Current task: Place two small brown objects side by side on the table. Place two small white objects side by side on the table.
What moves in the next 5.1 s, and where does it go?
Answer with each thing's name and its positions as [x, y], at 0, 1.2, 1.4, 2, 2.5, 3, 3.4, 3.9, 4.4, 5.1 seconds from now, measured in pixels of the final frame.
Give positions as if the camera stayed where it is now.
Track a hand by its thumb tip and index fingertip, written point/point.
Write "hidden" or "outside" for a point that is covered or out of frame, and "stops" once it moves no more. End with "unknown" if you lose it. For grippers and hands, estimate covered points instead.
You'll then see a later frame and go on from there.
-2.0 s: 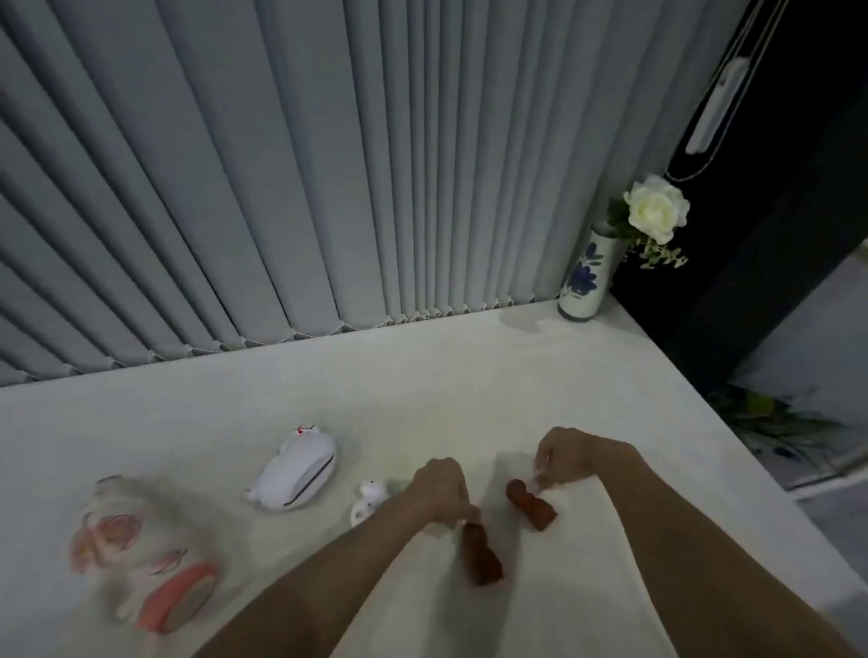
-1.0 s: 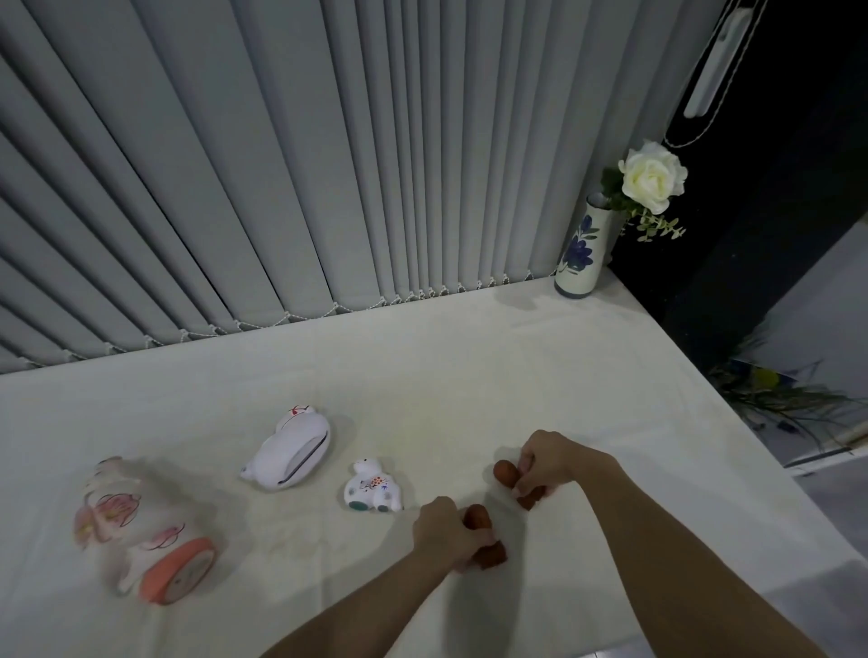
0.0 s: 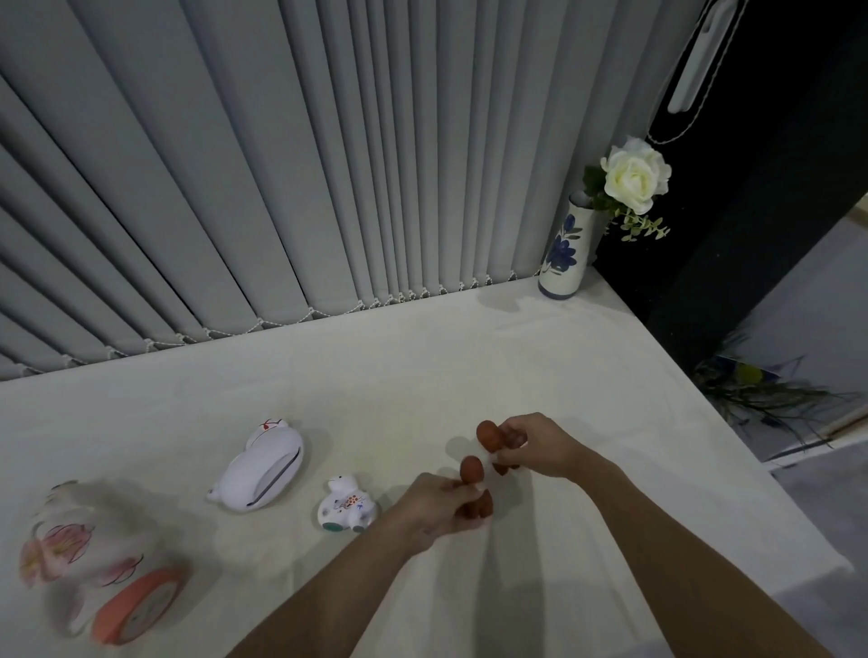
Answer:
small brown figurine: [476, 484] [474, 433] stops
small brown figurine: [495, 444] [505, 429] stops
white animal figurine with red markings and purple cord: [259, 467] [259, 467] [259, 467] [259, 467] [259, 467] [281, 463] [283, 471] [307, 485] [361, 466] [365, 466]
small white spotted figurine: [346, 506] [346, 506] [346, 506] [346, 506] [346, 506] [346, 510] [331, 543] [394, 496] [422, 455] [423, 454]
left hand: [484, 488]/[484, 497] [470, 450]/[485, 439] [473, 453]/[484, 444] [433, 451]/[428, 411] [292, 423]/[281, 405] [285, 447]/[250, 469] [301, 490]/[255, 462] [295, 526]/[283, 473] [345, 497]/[344, 450] [349, 490]/[357, 445]
right hand: [496, 460]/[497, 452] [519, 441]/[504, 427] [517, 442]/[501, 425] [490, 422]/[491, 380] [363, 442]/[361, 404] [329, 514]/[347, 492] [330, 567]/[332, 534] [400, 514]/[394, 500] [437, 461]/[423, 454] [437, 458]/[423, 449]

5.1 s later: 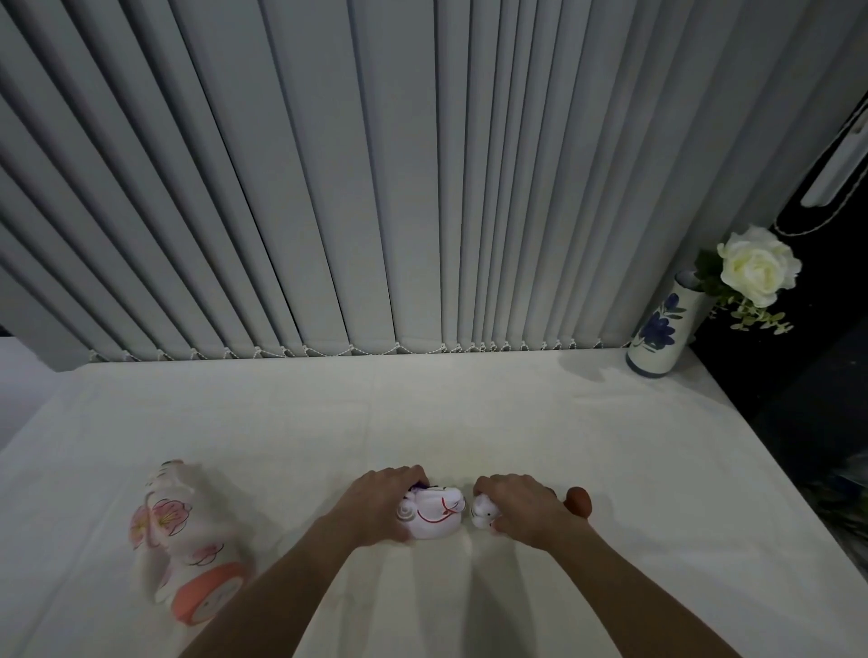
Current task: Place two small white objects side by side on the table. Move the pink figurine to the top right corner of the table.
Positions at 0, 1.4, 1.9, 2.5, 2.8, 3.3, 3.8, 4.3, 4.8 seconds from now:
white animal figurine with red markings and purple cord: [431, 511] [404, 513] stops
pink kimono doll figurine: [184, 541] [193, 537] [206, 528] [298, 453] [318, 461] [317, 476] [310, 477] [308, 426] [492, 335]
left hand: [410, 532]/[423, 487] [157, 507]/[177, 544] [180, 515]/[201, 534] [290, 487]/[276, 455] [321, 512]/[284, 461] [322, 539]/[288, 472] [325, 529]/[295, 471] [329, 482]/[308, 436] [498, 382]/[481, 333]
right hand: [501, 521]/[488, 507] [188, 533]/[226, 502] [160, 540]/[191, 518] [292, 507]/[311, 457] [312, 517]/[335, 457] [310, 534]/[335, 468] [304, 533]/[321, 432] [312, 477]/[321, 390] [487, 371]/[502, 310]

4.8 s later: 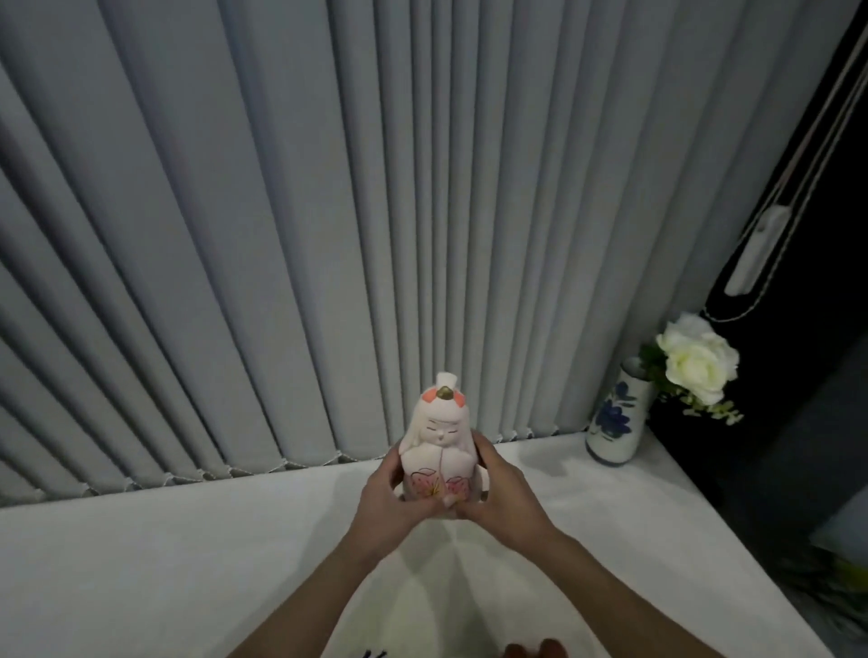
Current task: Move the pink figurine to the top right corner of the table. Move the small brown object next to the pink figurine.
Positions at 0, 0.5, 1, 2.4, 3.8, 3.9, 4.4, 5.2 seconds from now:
small brown figurine: [515, 651] [515, 651] [515, 651] [515, 651] [614, 493] [621, 483] [627, 477] [625, 472]
small brown figurine: [552, 650] [552, 650] [552, 650] [552, 650] [665, 502] [666, 496] [652, 485] [656, 483]
pink kimono doll figurine: [439, 452] [562, 412] stops
left hand: [450, 508]/[428, 448] [571, 452]/[548, 400] [568, 448]/[547, 402] outside/[525, 584] [622, 520]/[623, 498] [627, 504]/[627, 486] [622, 489]/[623, 470] [618, 489]/[621, 457]
right hand: [434, 506]/[446, 430] [558, 447]/[571, 409] [557, 440]/[575, 397] [605, 637]/[575, 572] [660, 526]/[666, 518] [664, 515]/[662, 507] [671, 503]/[667, 506] [652, 507]/[651, 492]

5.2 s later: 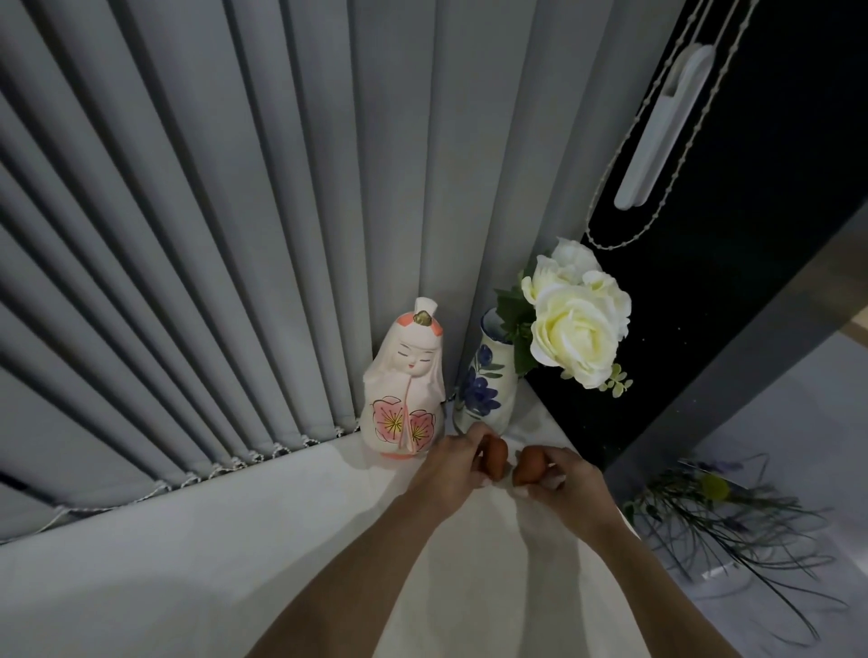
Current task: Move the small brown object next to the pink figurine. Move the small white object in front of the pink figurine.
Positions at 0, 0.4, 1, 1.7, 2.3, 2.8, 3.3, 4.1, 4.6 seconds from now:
white animal figurine with red markings and purple cord: hidden hidden hidden hidden hidden [322, 578] [354, 538] [349, 539] [346, 539]
small white spotted figurine: outside outside outside outside outside [449, 535] [454, 518] [454, 518] [457, 525]
left hand: [485, 480]/[490, 436] [472, 509]/[468, 454] outside outside outside [336, 551]/[372, 482] [357, 536]/[391, 463] [353, 531]/[387, 462] [357, 531]/[380, 466]
right hand: [524, 496]/[524, 477] [529, 508]/[542, 449] outside/[354, 640] outside outside [454, 547]/[455, 521] [464, 533]/[459, 511] [467, 534]/[463, 508] [465, 537]/[459, 501]

